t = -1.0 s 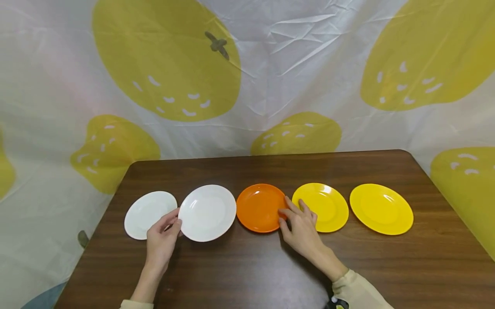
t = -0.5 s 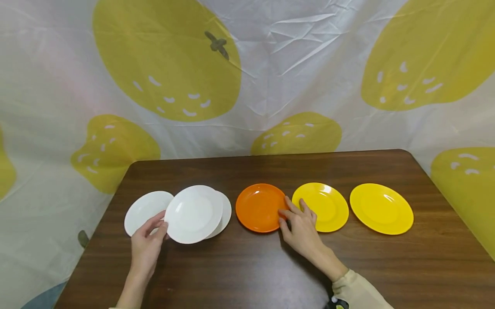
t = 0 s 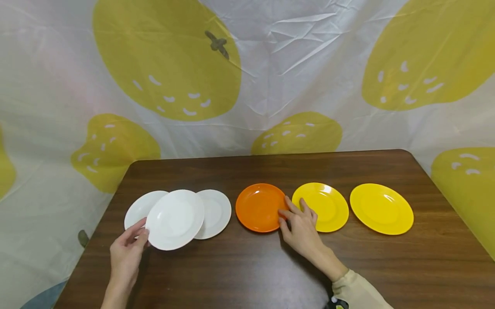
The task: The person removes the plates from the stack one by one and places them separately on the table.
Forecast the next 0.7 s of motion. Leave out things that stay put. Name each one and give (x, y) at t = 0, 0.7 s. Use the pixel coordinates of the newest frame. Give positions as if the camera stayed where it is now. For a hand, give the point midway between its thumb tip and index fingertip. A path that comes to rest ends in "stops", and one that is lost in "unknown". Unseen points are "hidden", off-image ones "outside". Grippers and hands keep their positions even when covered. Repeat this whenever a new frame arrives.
white plate: (175, 220) (152, 233)
left hand: (157, 220) (135, 230)

